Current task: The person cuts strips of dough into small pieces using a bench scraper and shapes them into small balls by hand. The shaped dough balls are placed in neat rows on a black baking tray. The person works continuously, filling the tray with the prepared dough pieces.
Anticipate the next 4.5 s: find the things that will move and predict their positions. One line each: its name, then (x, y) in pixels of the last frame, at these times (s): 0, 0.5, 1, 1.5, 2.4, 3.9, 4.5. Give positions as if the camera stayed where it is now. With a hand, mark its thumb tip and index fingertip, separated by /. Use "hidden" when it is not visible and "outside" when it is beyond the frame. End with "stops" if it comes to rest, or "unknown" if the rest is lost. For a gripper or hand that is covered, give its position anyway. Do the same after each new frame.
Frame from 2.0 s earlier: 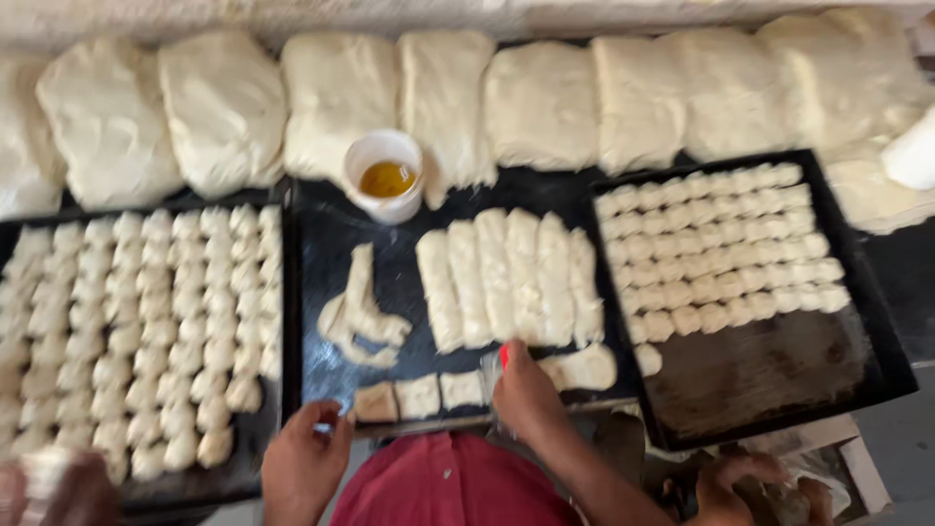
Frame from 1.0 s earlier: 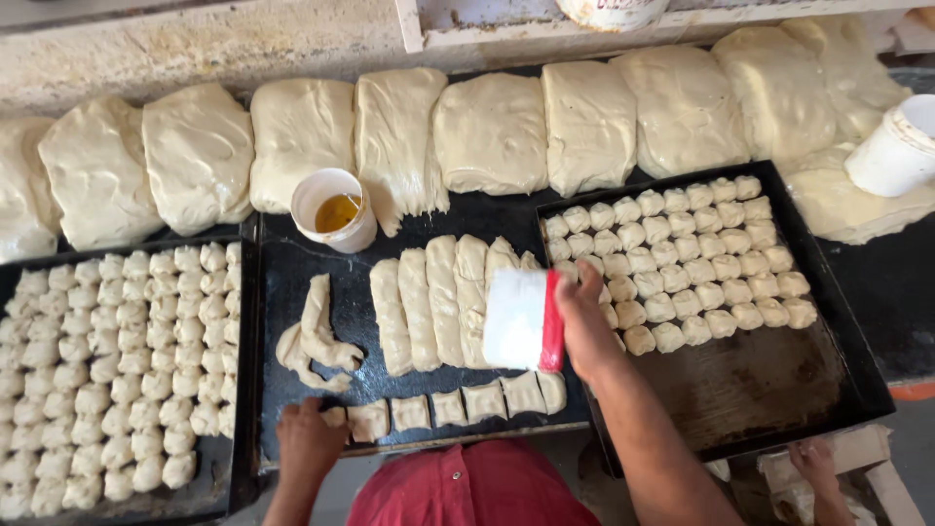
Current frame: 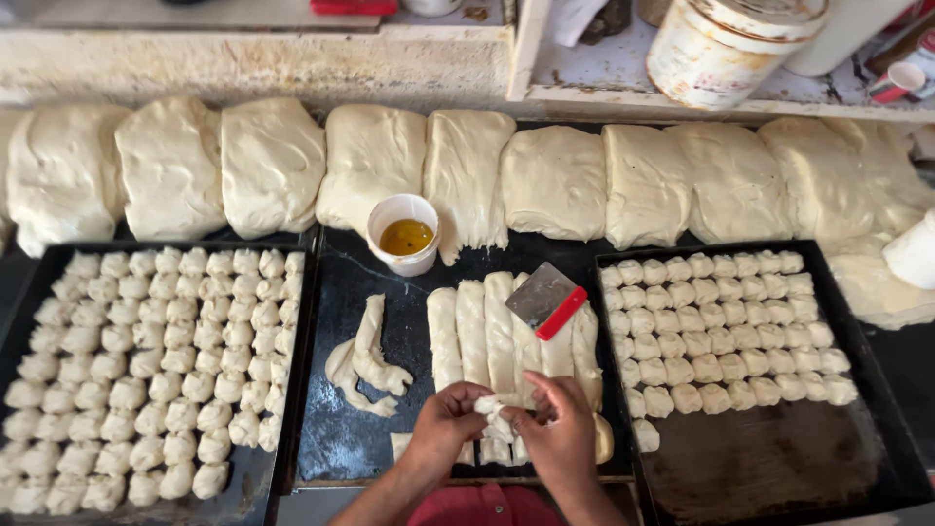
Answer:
small dough piece: (492, 409) (524, 407) (492, 409) (492, 391) (500, 410) (660, 429) (660, 429)
small dough piece: (402, 446) (402, 446) (402, 446) (402, 446) (402, 446) (430, 443) (507, 442)
left hand: (490, 419)/(495, 401) (530, 415)/(531, 390) (491, 434)/(488, 379) (497, 412)/(494, 381) (486, 417)/(503, 401) (418, 446)/(416, 421) (507, 448)/(507, 424)
right hand: (507, 411)/(520, 387) (551, 436)/(552, 421) (493, 409)/(498, 396) (584, 394)/(555, 383) (506, 437)/(509, 417) (560, 409)/(563, 400) (578, 400)/(568, 384)

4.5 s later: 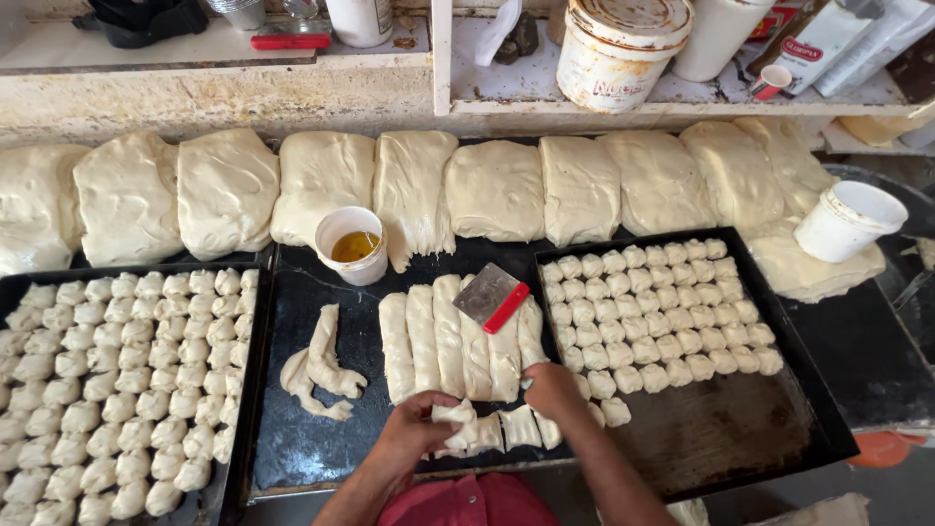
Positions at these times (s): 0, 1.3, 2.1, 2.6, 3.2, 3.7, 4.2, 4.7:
small dough piece: (456, 424) (471, 417) (433, 399) (475, 398) (475, 397) (665, 400) (634, 405) (634, 405)
small dough piece: (418, 432) (418, 432) (418, 432) (418, 432) (418, 432) (418, 432) (414, 447) (383, 429)
rounded dough end piece: (541, 416) (541, 416) (541, 416) (541, 416) (541, 416) (541, 416) (541, 416) (505, 395)
left hand: (457, 430)/(458, 409) (485, 419)/(485, 401) (435, 409)/(430, 372) (471, 416)/(464, 374) (455, 415)/(472, 407) (403, 410)/(403, 402) (413, 458)/(400, 445) (397, 433)/(393, 416)
right hand: (533, 388)/(523, 374) (491, 406)/(473, 396) (545, 441)/(515, 456) (482, 396)/(488, 393) (469, 414)/(475, 388) (680, 398)/(685, 391) (575, 409)/(578, 398) (515, 402)/(517, 383)

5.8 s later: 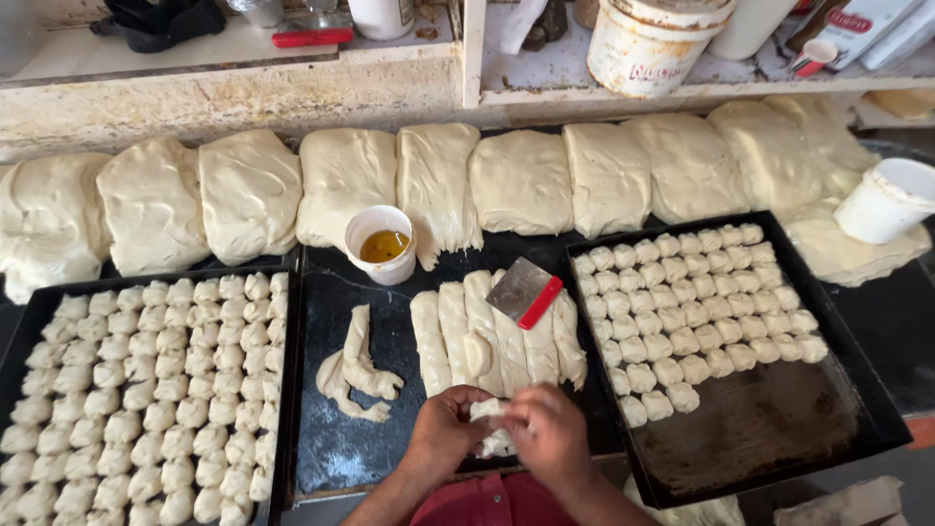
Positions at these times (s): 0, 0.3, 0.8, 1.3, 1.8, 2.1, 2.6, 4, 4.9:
small dough piece: (489, 415) (480, 417) (510, 418) (524, 416) (802, 387) (717, 394) stops
small dough piece: (490, 441) (490, 441) (490, 441) (490, 441) (490, 441) (484, 442) (518, 419) (544, 425) (534, 437)
left hand: (494, 420)/(493, 402) (479, 427)/(491, 404) (508, 426)/(507, 406) (495, 430)/(515, 418) (463, 437)/(457, 424) (484, 455)/(465, 434) (513, 431)/(510, 408) (530, 436)/(530, 401) (528, 449)/(527, 429)
right hand: (493, 420)/(509, 409) (489, 421)/(492, 409) (514, 417)/(519, 408) (524, 420)/(527, 398) (807, 398)/(827, 392) (776, 396)/(771, 399) (582, 398)/(584, 385) (544, 416)/(548, 402) (553, 423)/(548, 416)

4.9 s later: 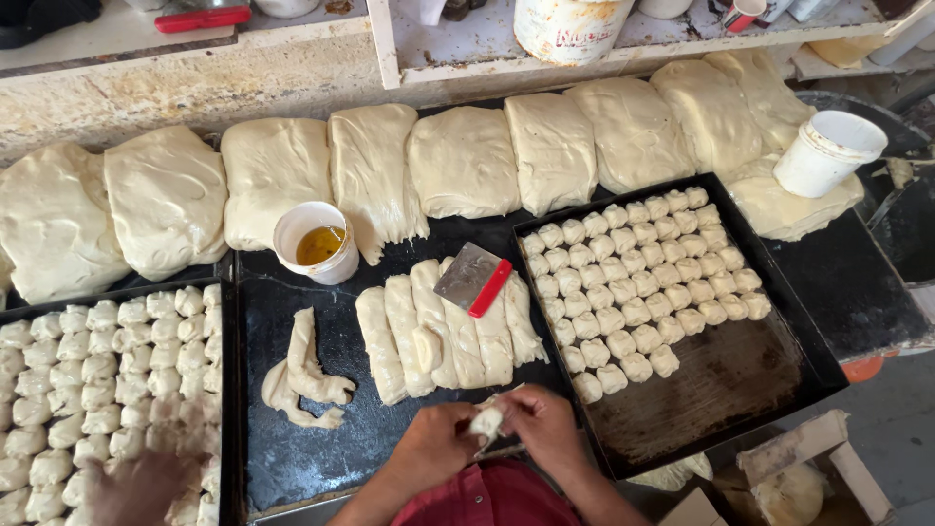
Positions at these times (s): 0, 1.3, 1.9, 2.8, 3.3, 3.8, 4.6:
small dough piece: (486, 424) (484, 401) (705, 334) (692, 352) stops
left hand: (480, 438)/(478, 418) (473, 400)/(482, 380) (425, 395)/(433, 381) (444, 414)/(440, 401) (490, 425)/(481, 404) (474, 397)/(483, 379) (483, 430)/(484, 385)
right hand: (507, 406)/(503, 399) (489, 424)/(485, 409) (705, 344)/(721, 336) (478, 432)/(481, 415) (497, 409)/(503, 406) (488, 416)/(489, 396) (488, 406)/(493, 399)

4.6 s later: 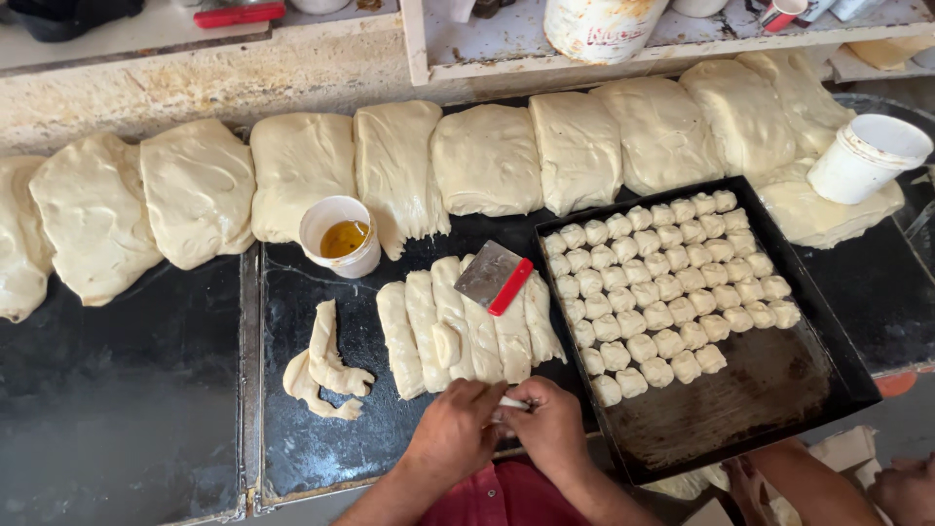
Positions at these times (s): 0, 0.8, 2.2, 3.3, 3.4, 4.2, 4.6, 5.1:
small dough piece: (510, 405) (497, 395) (740, 350) stops
small dough piece: (509, 421) (509, 421) (509, 421) (508, 423) (491, 403) (491, 412) (555, 503) (501, 406)
left hand: (498, 433)/(500, 388) (493, 417)/(485, 368) (444, 399)/(450, 388) (505, 418)/(492, 401) (498, 404)/(489, 387) (474, 434)/(474, 379) (454, 408)/(450, 415) (494, 417)/(488, 385)
right hand: (503, 409)/(509, 402) (510, 392)/(520, 390) (805, 339)/(808, 343) (513, 406)/(515, 399) (508, 416)/(511, 401) (480, 414)/(487, 402) (558, 449)/(548, 468) (509, 408)/(518, 396)

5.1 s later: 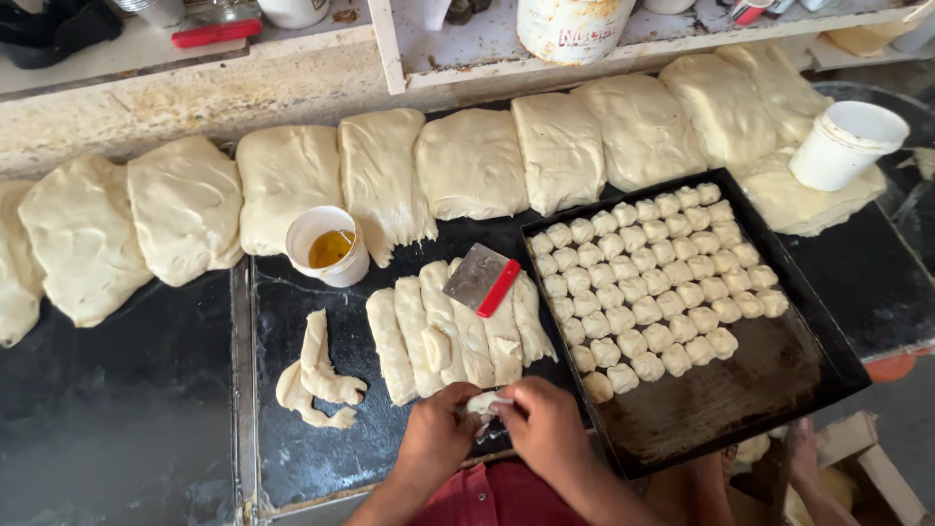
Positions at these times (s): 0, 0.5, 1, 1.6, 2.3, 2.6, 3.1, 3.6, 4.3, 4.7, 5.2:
small dough piece: (488, 405) (489, 407) (811, 337) (750, 324) (750, 324) (750, 324) (750, 324) (750, 324) hidden hidden hidden
long dough strip: (389, 346) (389, 346) (389, 346) (389, 346) (389, 346) (380, 334) (494, 407) (519, 411) (486, 422) (458, 424) (439, 417)
left hand: (479, 415)/(473, 384) (472, 421)/(487, 403) (380, 410)/(393, 398) (373, 409)/(380, 399) (335, 437)/(342, 430) (359, 418)/(363, 413) (434, 461)/(448, 423) (477, 455)/(468, 433) (411, 456)/(410, 447) (374, 455)/(382, 443) (327, 460)/(335, 440)
right hand: (493, 406)/(501, 394) (490, 416)/(493, 390) (831, 343)/(853, 337) (542, 385)/(541, 377) (409, 284)/(407, 268) (364, 304)/(368, 279) (556, 385)/(552, 347) (580, 419)/(574, 397) (496, 464)/(480, 429) (424, 475)/(411, 443) (359, 504)/(339, 470)

